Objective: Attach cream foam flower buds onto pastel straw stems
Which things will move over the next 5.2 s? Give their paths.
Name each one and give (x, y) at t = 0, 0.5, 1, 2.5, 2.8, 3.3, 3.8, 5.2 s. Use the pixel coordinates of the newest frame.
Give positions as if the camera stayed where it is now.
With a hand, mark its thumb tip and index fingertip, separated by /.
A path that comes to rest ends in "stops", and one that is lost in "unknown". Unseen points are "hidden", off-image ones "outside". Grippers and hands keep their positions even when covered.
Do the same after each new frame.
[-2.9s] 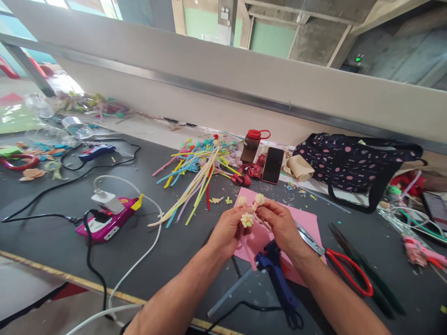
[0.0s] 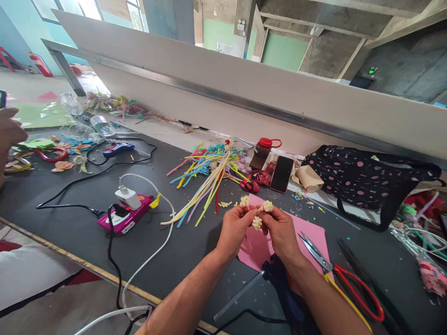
sprig of three cream flower buds on pastel stems: (257, 211) (263, 212) (263, 213) (259, 215) (265, 230) (265, 218) (259, 212) (265, 216)
left hand: (261, 210)/(260, 213) (257, 209)/(259, 215) (262, 216)/(258, 222) (256, 219)/(257, 222) (262, 232)/(265, 235) (265, 220)/(261, 222) (259, 212)/(258, 217) (264, 216)/(260, 220)
right hand: (260, 212)/(257, 210) (266, 211)/(263, 211) (265, 213)/(262, 213) (268, 220)/(264, 222) (272, 228)/(272, 234) (266, 220)/(265, 220) (263, 214)/(264, 226) (264, 216)/(264, 213)

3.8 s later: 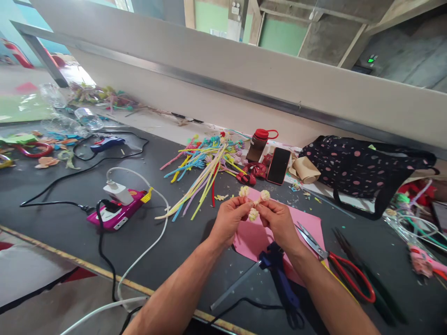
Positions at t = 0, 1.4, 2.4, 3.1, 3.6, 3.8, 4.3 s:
sprig of three cream flower buds on pastel stems: (254, 204) (260, 208) (260, 208) (257, 205) (255, 210) (256, 213) (269, 228)
left hand: (254, 204)/(253, 209) (259, 208)/(256, 212) (259, 211)/(258, 214) (257, 209)/(253, 209) (251, 212)/(250, 215) (253, 219)/(254, 222) (269, 231)/(265, 231)
right hand: (258, 206)/(259, 217) (259, 208)/(260, 205) (261, 209)/(261, 206) (266, 214)/(257, 214) (264, 219)/(260, 221) (266, 214)/(262, 216) (269, 224)/(269, 225)

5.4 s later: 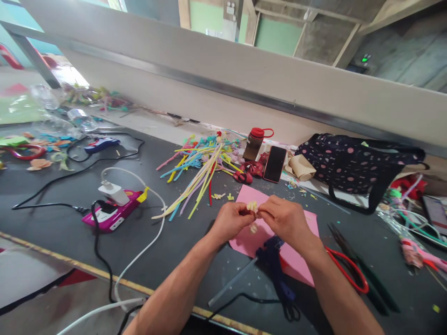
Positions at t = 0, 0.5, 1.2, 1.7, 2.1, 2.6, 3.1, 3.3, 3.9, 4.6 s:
sprig of three cream flower buds on pastel stems: (254, 214) (261, 214) (250, 204) (252, 202) (254, 204) (261, 208) (256, 225) (254, 227) (253, 225) (261, 206)
left hand: (253, 218)/(253, 222) (261, 217)/(258, 217) (251, 202)/(250, 206) (253, 203)/(252, 206) (255, 205)/(254, 208) (248, 201)/(253, 199) (258, 221)/(258, 211) (258, 223)/(253, 216) (259, 222)/(254, 211) (259, 213)/(260, 215)
right hand: (262, 212)/(259, 215) (261, 214)/(260, 217) (251, 210)/(249, 216) (253, 204)/(253, 200) (255, 204)/(254, 204) (262, 210)/(260, 210) (260, 227)/(255, 227) (257, 228)/(251, 227) (253, 226)/(252, 226) (262, 207)/(261, 208)

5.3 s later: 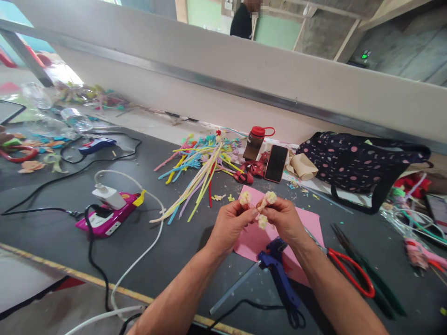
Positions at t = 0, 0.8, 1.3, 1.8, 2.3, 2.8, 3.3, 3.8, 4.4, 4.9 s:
sprig of three cream flower buds on pastel stems: (260, 207) (259, 206) (255, 208) (255, 211) (260, 222) (271, 234) (257, 208) (254, 206) (256, 206) (259, 208)
left hand: (258, 210)/(256, 214) (256, 210)/(256, 213) (252, 210)/(248, 214) (249, 216)/(250, 219) (254, 226)/(258, 230) (269, 238)/(264, 240) (255, 209)/(253, 212) (253, 206)/(250, 209) (255, 209)/(252, 212) (257, 212)/(255, 214)
right hand: (260, 211)/(258, 210) (258, 209)/(260, 215) (264, 217)/(257, 217) (260, 222)/(258, 224) (265, 219)/(268, 227) (272, 230)/(271, 231) (258, 209)/(256, 209) (258, 212)/(252, 213) (256, 208)/(255, 204) (258, 208)/(259, 209)

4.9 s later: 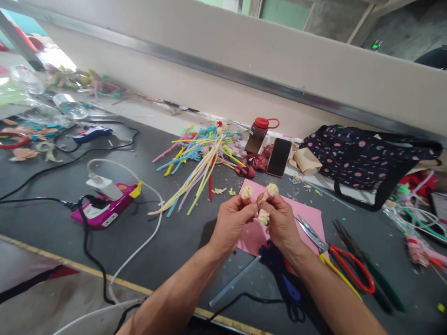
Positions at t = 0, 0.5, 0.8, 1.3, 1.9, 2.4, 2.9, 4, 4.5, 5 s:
sprig of three cream flower buds on pastel stems: (261, 203) (262, 203) (263, 204) (256, 197) (255, 197) (252, 203) (257, 205) (271, 226) (265, 208) (260, 200)
left hand: (259, 207)/(256, 209) (260, 206)/(257, 210) (260, 208)/(258, 209) (255, 200)/(251, 206) (253, 200)/(249, 204) (250, 208)/(250, 211) (256, 207)/(255, 209) (262, 226)/(263, 227) (261, 210)/(256, 211) (256, 202)/(252, 208)
right hand: (260, 203)/(261, 204) (262, 204)/(259, 202) (262, 204)/(261, 203) (258, 202)/(254, 200) (262, 207)/(253, 206) (256, 209)/(254, 209) (259, 205)/(257, 206) (269, 223)/(267, 223) (262, 207)/(262, 206) (261, 205)/(258, 205)

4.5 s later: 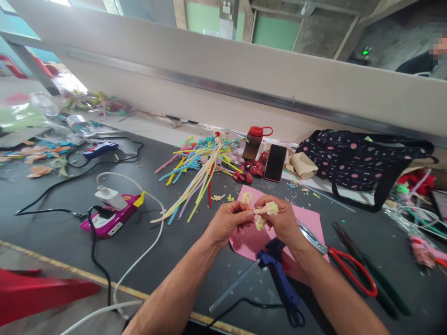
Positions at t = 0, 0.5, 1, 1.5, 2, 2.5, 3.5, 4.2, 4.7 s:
sprig of three cream flower buds on pastel stems: (259, 211) (254, 204) (254, 204) (248, 205) (250, 215) (257, 237) (262, 210) (257, 205) (257, 204)
left hand: (256, 214)/(251, 215) (251, 206)/(248, 212) (249, 208)/(247, 212) (242, 207)/(243, 210) (243, 219)/(247, 221) (254, 233)/(258, 236) (256, 214)/(253, 215) (253, 208)/(252, 204) (251, 207)/(251, 204)
right hand: (257, 211)/(257, 209) (256, 209)/(253, 209) (253, 207)/(255, 213) (248, 214)/(243, 213) (253, 219)/(252, 220) (264, 225)/(261, 229) (257, 215)/(258, 209) (255, 211)/(252, 211) (256, 208)/(255, 213)

